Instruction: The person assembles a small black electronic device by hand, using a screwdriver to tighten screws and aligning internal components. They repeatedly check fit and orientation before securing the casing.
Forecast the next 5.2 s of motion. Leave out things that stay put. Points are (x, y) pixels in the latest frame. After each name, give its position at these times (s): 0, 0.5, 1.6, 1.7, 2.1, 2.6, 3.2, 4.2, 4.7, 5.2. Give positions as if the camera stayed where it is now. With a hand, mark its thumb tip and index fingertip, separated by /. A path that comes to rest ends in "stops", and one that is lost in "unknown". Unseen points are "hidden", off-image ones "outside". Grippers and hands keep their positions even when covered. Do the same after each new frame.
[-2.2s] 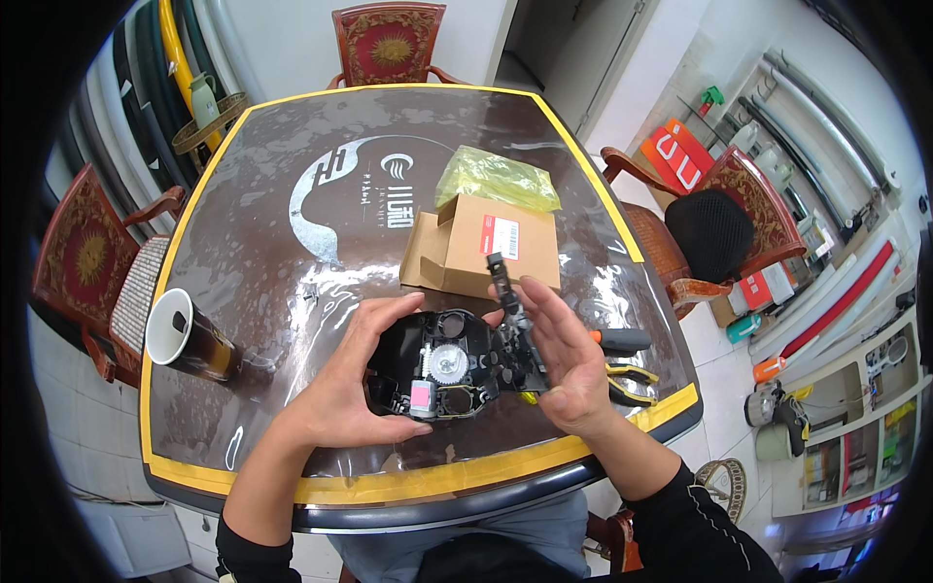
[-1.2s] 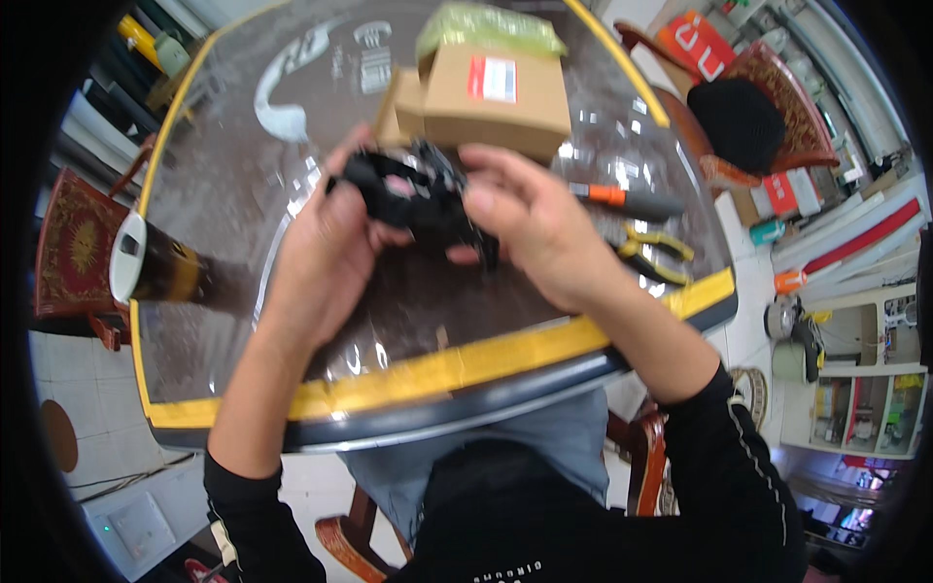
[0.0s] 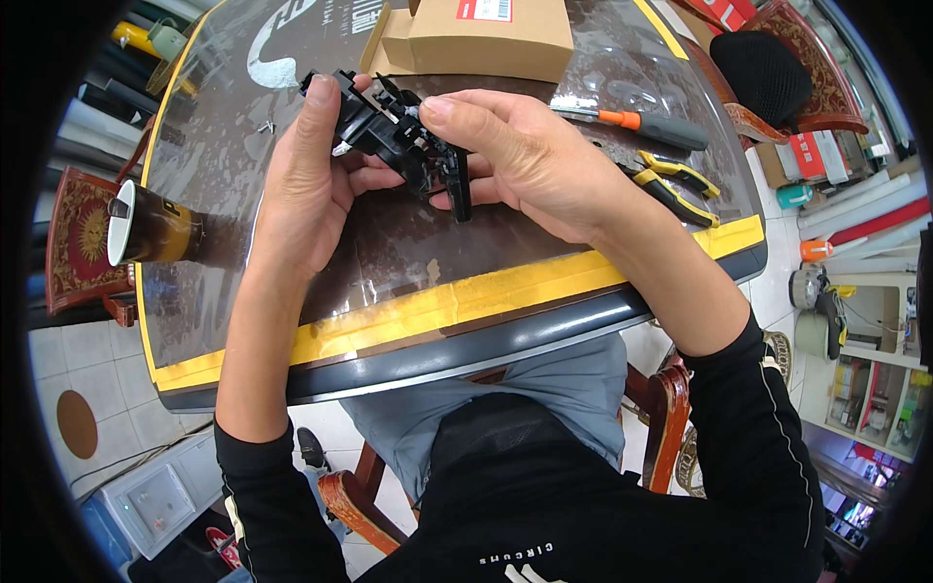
black plastic device housing: (376, 134) (385, 133) (390, 142) (392, 141) (405, 138) (405, 137) (383, 134) (330, 125) (326, 124) (371, 129)
black device cover plate: (430, 141) (436, 138) (426, 138) (426, 137) (430, 132) (435, 128) (418, 121) (401, 133) (378, 129) (400, 128)
left hand: (313, 73)/(376, 86) (327, 73)/(381, 92) (343, 95)/(358, 86) (347, 94)/(359, 86) (359, 90)/(364, 86) (359, 91)/(363, 91) (327, 107)/(327, 74) (325, 214)/(293, 60) (265, 114)/(313, 78) (304, 84)/(342, 106)
right hand: (422, 106)/(405, 131) (431, 94)/(406, 135) (432, 123)/(415, 120) (430, 124)/(413, 123) (437, 121)/(406, 126) (449, 101)/(399, 132) (451, 105)/(417, 102) (410, 225)/(418, 74) (422, 216)/(396, 101) (433, 202)/(409, 125)

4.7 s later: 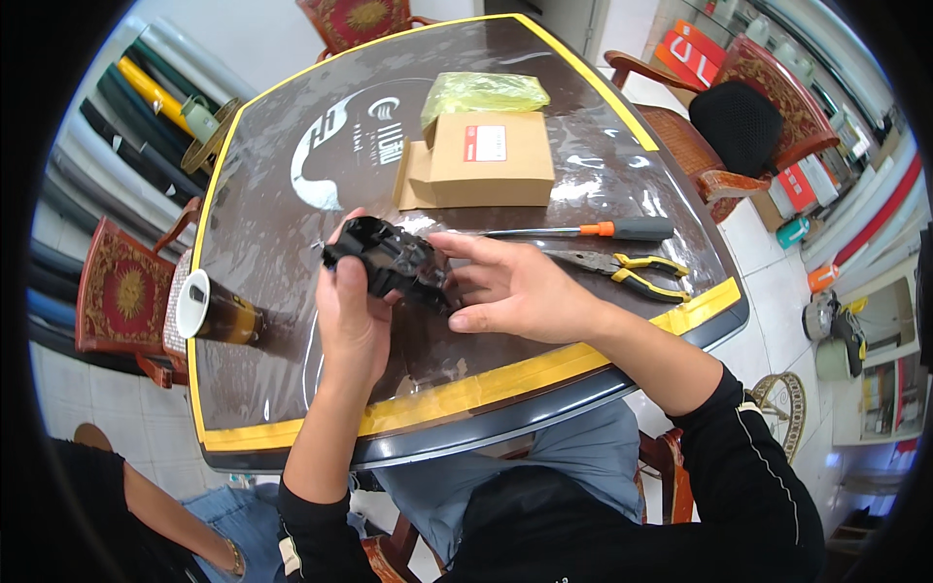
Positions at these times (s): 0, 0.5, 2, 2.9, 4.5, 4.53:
black plastic device housing: (379, 259) (410, 261) (408, 259) (442, 290) stops
black device cover plate: (417, 264) (432, 261) (432, 257) (467, 288) (461, 271) (461, 269)
left hand: (342, 257)/(361, 215) (362, 229)/(384, 238) (360, 232)/(378, 236) (423, 252)/(412, 233) (405, 238)/(412, 244) (406, 238)/(412, 244)
right hand: (453, 328)/(427, 238) (459, 317)/(436, 254) (459, 312)/(441, 250) (463, 297)/(462, 282) (460, 284)/(457, 282) (460, 283)/(457, 282)

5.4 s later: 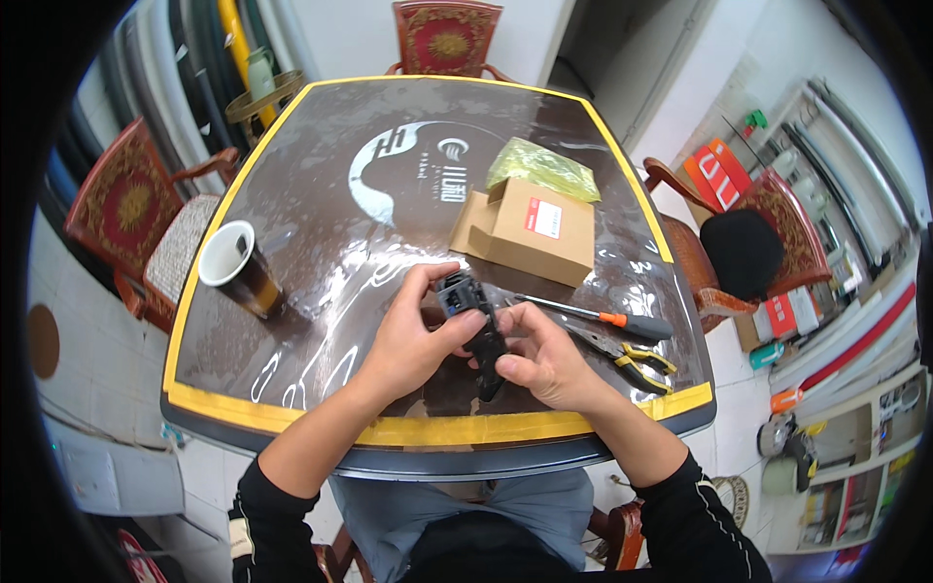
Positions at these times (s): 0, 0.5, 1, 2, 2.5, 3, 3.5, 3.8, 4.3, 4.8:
black plastic device housing: (472, 315) (445, 321) (450, 324) (449, 329) (458, 303) (466, 305) (469, 306) (481, 315) (484, 344) (481, 317)
black device cover plate: (493, 335) (481, 333) (494, 334) (478, 348) (471, 323) (480, 319) (485, 317) (500, 308) hidden hidden
left hand: (478, 318)/(456, 271) (460, 365)/(432, 264) (484, 375)/(441, 262) (455, 390)/(409, 247) (450, 304)/(452, 275) (459, 301)/(461, 287) (466, 300)/(449, 270) (467, 298)/(457, 282) (490, 365)/(503, 318) (478, 336)/(477, 294)
right hand: (490, 362)/(495, 330) (483, 397)/(496, 321) (497, 398)/(504, 313) (468, 408)/(492, 289) (487, 341)/(479, 306) (496, 333)/(484, 320) (495, 333)/(488, 297) (525, 307)/(502, 294) (523, 312)/(501, 337) (521, 320)/(502, 295)

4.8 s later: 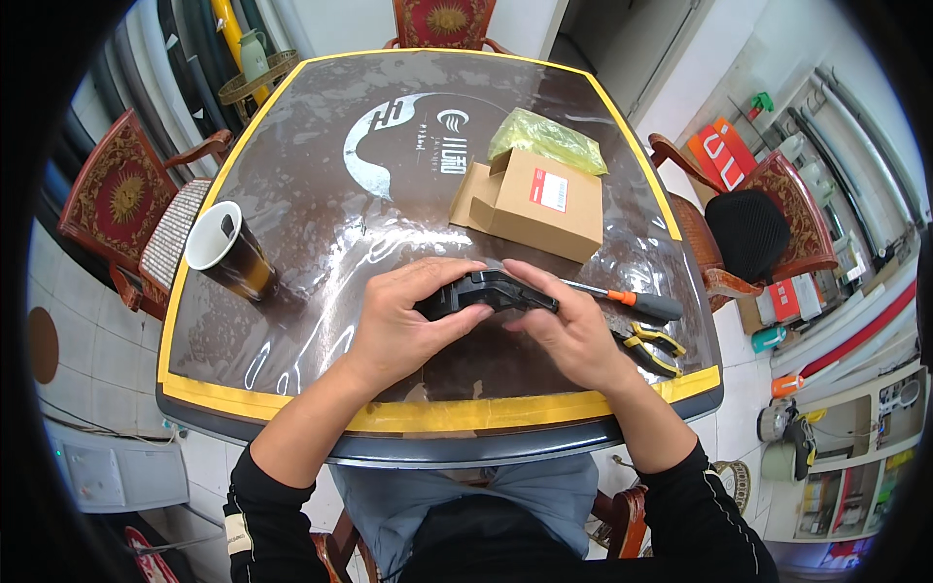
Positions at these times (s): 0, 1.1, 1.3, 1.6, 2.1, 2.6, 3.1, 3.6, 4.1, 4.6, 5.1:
black plastic device housing: (484, 294) (492, 308) (490, 302) (485, 301) (470, 327) (470, 335) (465, 336) (465, 335) (472, 333) (477, 326) (479, 326)
left hand: (481, 315)/(480, 270) (499, 329)/(497, 259) (493, 325)/(492, 259) (486, 327)/(484, 263) (475, 308)/(474, 273) (475, 306)/(471, 285) (466, 306)/(470, 283) (463, 295)/(468, 280) (464, 303)/(471, 273) (470, 325)/(470, 257) (473, 336)/(477, 251)
right hand: (527, 298)/(506, 271) (519, 320)/(510, 274) (519, 316)/(512, 276) (517, 318)/(512, 283) (509, 315)/(498, 298) (514, 306)/(497, 297) (512, 304)/(491, 306) (506, 310)/(491, 301) (511, 309)/(496, 290) (507, 319)/(503, 272) (503, 338)/(507, 267)

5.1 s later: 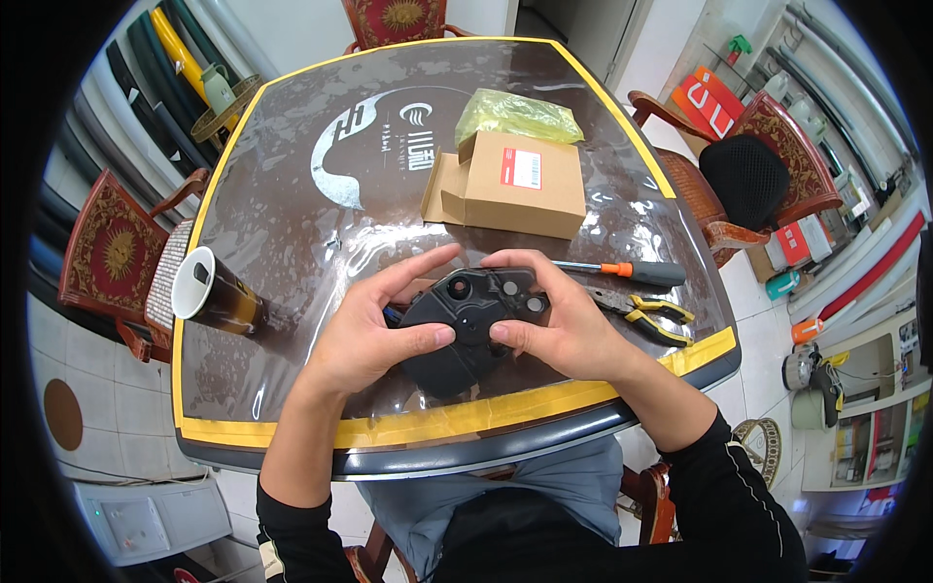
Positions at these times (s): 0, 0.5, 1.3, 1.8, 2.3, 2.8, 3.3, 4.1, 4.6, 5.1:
black plastic device housing: (462, 326) (470, 307) (439, 290) (467, 286) (444, 310) (439, 320) (438, 321) (439, 324) (448, 332) (458, 348)
black device cover plate: hidden hidden (473, 302) (490, 304) (464, 315) (467, 327) (462, 328) (464, 329) hidden hidden
left hand: (455, 340)/(450, 248) (460, 344)/(449, 231) (437, 344)/(445, 348) (428, 337)/(444, 306) (424, 279)/(435, 247) (394, 261)/(442, 258) (389, 264)/(428, 261) (382, 263)/(422, 262) (463, 353)/(450, 299) (471, 364)/(466, 316)
right hand: (489, 335)/(484, 259) (494, 331)/(486, 268) (524, 346)/(495, 245) (511, 311)/(483, 263) (478, 365)/(479, 256) (472, 386)/(474, 262) (470, 388)/(475, 266) (471, 386)/(478, 265) (486, 358)/(479, 287) (506, 342)/(494, 311)

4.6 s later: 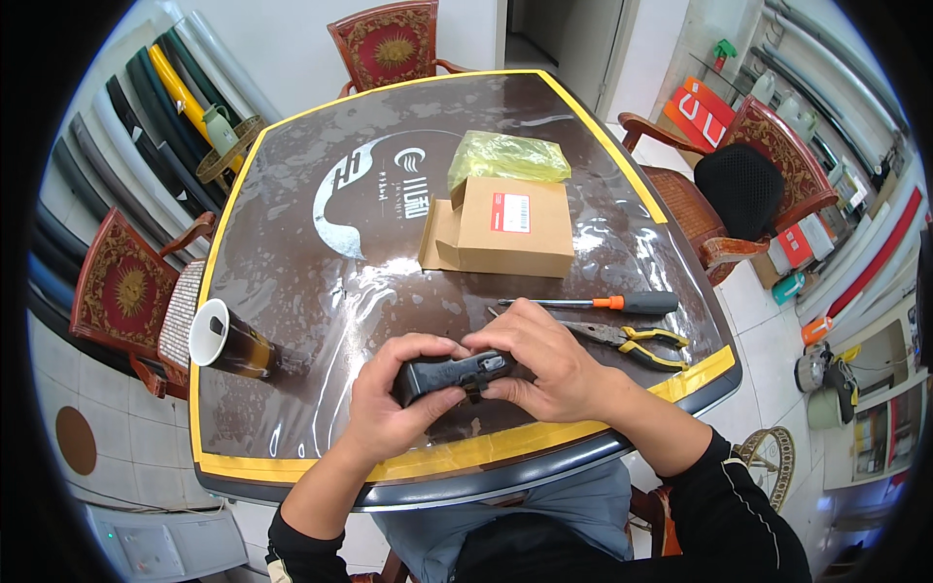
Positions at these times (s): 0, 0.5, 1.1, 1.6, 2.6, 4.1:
black plastic device housing: (446, 376) (456, 390) (447, 365) (453, 375) (461, 386) (472, 352)
black device cover plate: hidden hidden hidden (470, 378) (480, 388) (483, 357)
left hand: (461, 394)/(445, 346) (470, 403)/(460, 361) (460, 392)/(444, 334) (455, 376)/(450, 338) (470, 385)/(459, 349) (455, 365)/(451, 353)
right hand: (483, 397)/(471, 334) (502, 381)/(486, 356) (483, 391)/(478, 347) (481, 362)/(472, 371) (486, 385)/(473, 367) (488, 365)/(481, 332)

